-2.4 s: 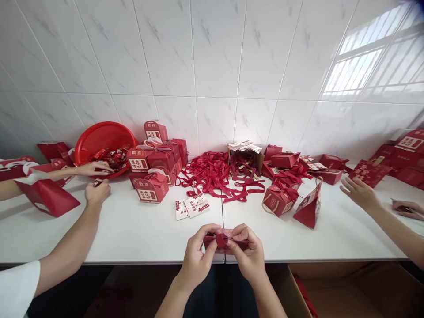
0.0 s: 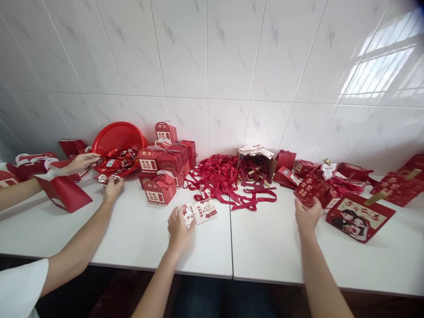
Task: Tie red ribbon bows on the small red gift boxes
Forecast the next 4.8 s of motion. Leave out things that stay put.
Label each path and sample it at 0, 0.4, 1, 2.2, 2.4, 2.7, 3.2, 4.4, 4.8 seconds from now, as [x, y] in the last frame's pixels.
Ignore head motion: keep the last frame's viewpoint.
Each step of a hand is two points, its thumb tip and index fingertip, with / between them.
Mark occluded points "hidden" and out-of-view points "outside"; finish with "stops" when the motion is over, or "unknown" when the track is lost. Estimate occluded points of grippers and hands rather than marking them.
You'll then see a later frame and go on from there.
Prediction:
small red gift box with cord handle: [160, 188] [163, 184] [216, 237] [220, 238] [224, 244] [225, 242] [226, 242] stops
red ribbon: hidden hidden hidden [238, 285] [243, 289] [245, 289] stops
left hand: [191, 216]/[184, 207] [173, 195]/[151, 178] [205, 238]/[200, 221] [211, 247]/[216, 227] [214, 258]/[231, 243] [223, 247]/[238, 246] [224, 244]/[238, 237] [230, 245]/[244, 237] [230, 240]/[240, 242]
right hand: [294, 199]/[312, 197] [244, 237]/[244, 228] [244, 221]/[240, 209] [235, 264]/[235, 274] [241, 253]/[238, 262] [248, 250]/[245, 261] [247, 248]/[241, 253] [243, 245]/[245, 261] [241, 246]/[245, 260]

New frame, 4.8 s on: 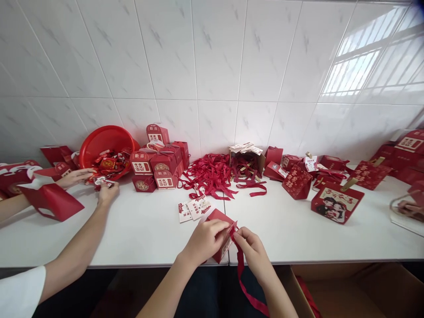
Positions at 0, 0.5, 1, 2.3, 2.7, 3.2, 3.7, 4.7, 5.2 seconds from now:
small red gift box with cord handle: [221, 234] [220, 234] [221, 239] [228, 245] [227, 246] [225, 240] stops
red ribbon: [240, 268] [243, 264] [245, 248] [226, 234] [225, 232] [228, 227] [234, 231] [236, 231] [233, 219]
left hand: [225, 229]/[233, 230] [224, 229]/[236, 224] [221, 215]/[229, 208] [212, 222]/[209, 213] [209, 220]/[211, 217] [200, 222]/[199, 228] [212, 220]/[210, 219] [200, 237]/[202, 250] [197, 220]/[197, 217]
right hand: [233, 232]/[238, 244] [237, 229]/[240, 244] [232, 216]/[228, 220] [219, 219]/[223, 228] [215, 219]/[220, 229] [231, 206]/[228, 209] [240, 228]/[239, 218] [253, 233]/[249, 242] [264, 222]/[259, 221]

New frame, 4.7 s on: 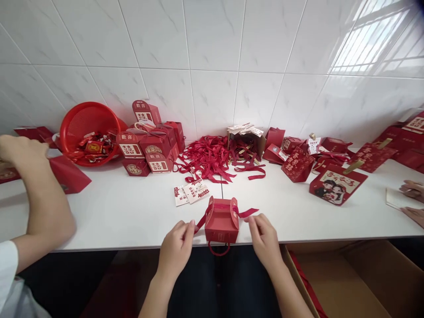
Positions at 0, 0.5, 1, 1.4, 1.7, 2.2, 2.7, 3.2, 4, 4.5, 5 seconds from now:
red ribbon: [232, 215] [229, 203] [222, 203] [222, 203] [222, 205] [222, 210] [224, 212] [226, 175] [216, 187] [217, 183] [219, 212]
left hand: [194, 221]/[197, 233] [190, 205]/[191, 201] [184, 195]/[176, 200] [171, 195]/[171, 199] [182, 173]/[180, 174] [203, 159]/[199, 154] [204, 164]/[199, 160] [227, 179]/[219, 172] [210, 175]/[213, 170] [207, 171]/[211, 161] [165, 207]/[173, 199]
right hand: [250, 217]/[245, 224] [262, 206]/[255, 204] [266, 194]/[270, 195] [276, 197]/[278, 198] [262, 179]/[260, 176] [248, 171]/[246, 167] [254, 167]/[249, 164] [231, 178]/[226, 178] [237, 183]/[220, 185] [237, 182]/[223, 179] [277, 211]/[281, 218]

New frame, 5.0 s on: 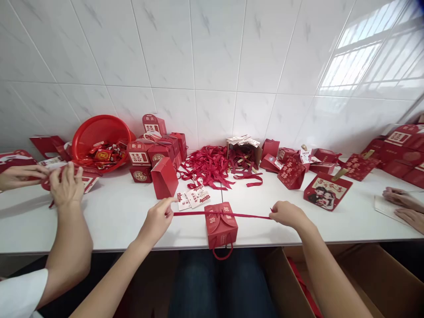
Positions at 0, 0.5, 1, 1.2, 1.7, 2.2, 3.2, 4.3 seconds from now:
small red gift box with cord handle: [221, 225] [220, 225] [221, 225] [221, 225] [222, 236] [220, 232] [217, 229] [284, 194]
red ribbon: [221, 214] [220, 215] [221, 214] [220, 216] [218, 217] [220, 215] [216, 217] [285, 184]
left hand: [173, 208]/[180, 202] [208, 211]/[202, 212] [213, 215]/[200, 218] [206, 211]/[196, 222] [217, 215]/[219, 225] [215, 219]/[226, 219] [202, 210]/[199, 216] [165, 180]/[158, 177]
right hand: [273, 214]/[277, 220] [235, 209]/[232, 204] [229, 213]/[234, 203] [238, 213]/[244, 214] [233, 210]/[232, 218] [224, 223]/[224, 225] [234, 222]/[236, 225] [276, 199]/[281, 185]

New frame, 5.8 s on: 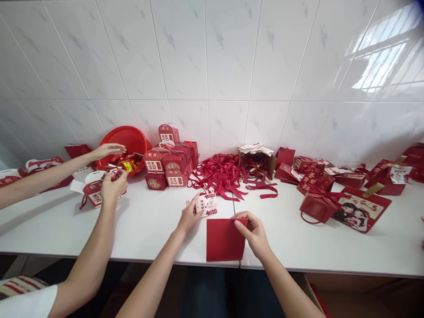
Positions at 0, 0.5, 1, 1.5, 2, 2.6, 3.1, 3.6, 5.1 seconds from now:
white illustrated card: [207, 205] [195, 209] [200, 222] [184, 219] [210, 228] [224, 232] [225, 232] [225, 231] [223, 229]
left hand: [202, 211]/[199, 194] [181, 212]/[182, 212] [189, 215]/[192, 214] [171, 214]/[174, 213] [204, 219]/[209, 216] [224, 223]/[224, 221] [223, 223]/[226, 222] [223, 221]/[224, 221] [224, 220]/[222, 217]

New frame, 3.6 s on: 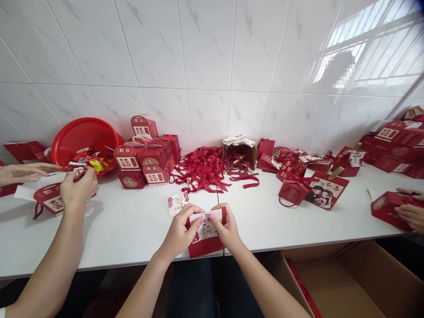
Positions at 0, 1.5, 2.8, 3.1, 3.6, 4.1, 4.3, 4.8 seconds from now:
plain red pouch box: [207, 235] [204, 233] [209, 182] [209, 181] [216, 165] [215, 167] [206, 165] [207, 164]
white illustrated card: [205, 225] [203, 224] [208, 180] [208, 179] [216, 165] [215, 167] [207, 162] [208, 160]
gold strap with fastener: hidden hidden hidden [236, 159] [227, 156] [219, 160] [231, 152] [208, 164]
left hand: [203, 216]/[204, 216] [205, 215]/[203, 212] [206, 177]/[206, 176] [207, 176]/[208, 176] [216, 172]/[217, 167] [217, 171]/[218, 168] [209, 158]/[209, 158] [209, 156]/[210, 154]
right hand: [211, 216]/[214, 213] [210, 212]/[214, 213] [243, 154]/[244, 155] [243, 151]/[243, 152] [231, 150]/[231, 149] [222, 158]/[219, 155] [237, 147]/[237, 144] [211, 158]/[211, 156]

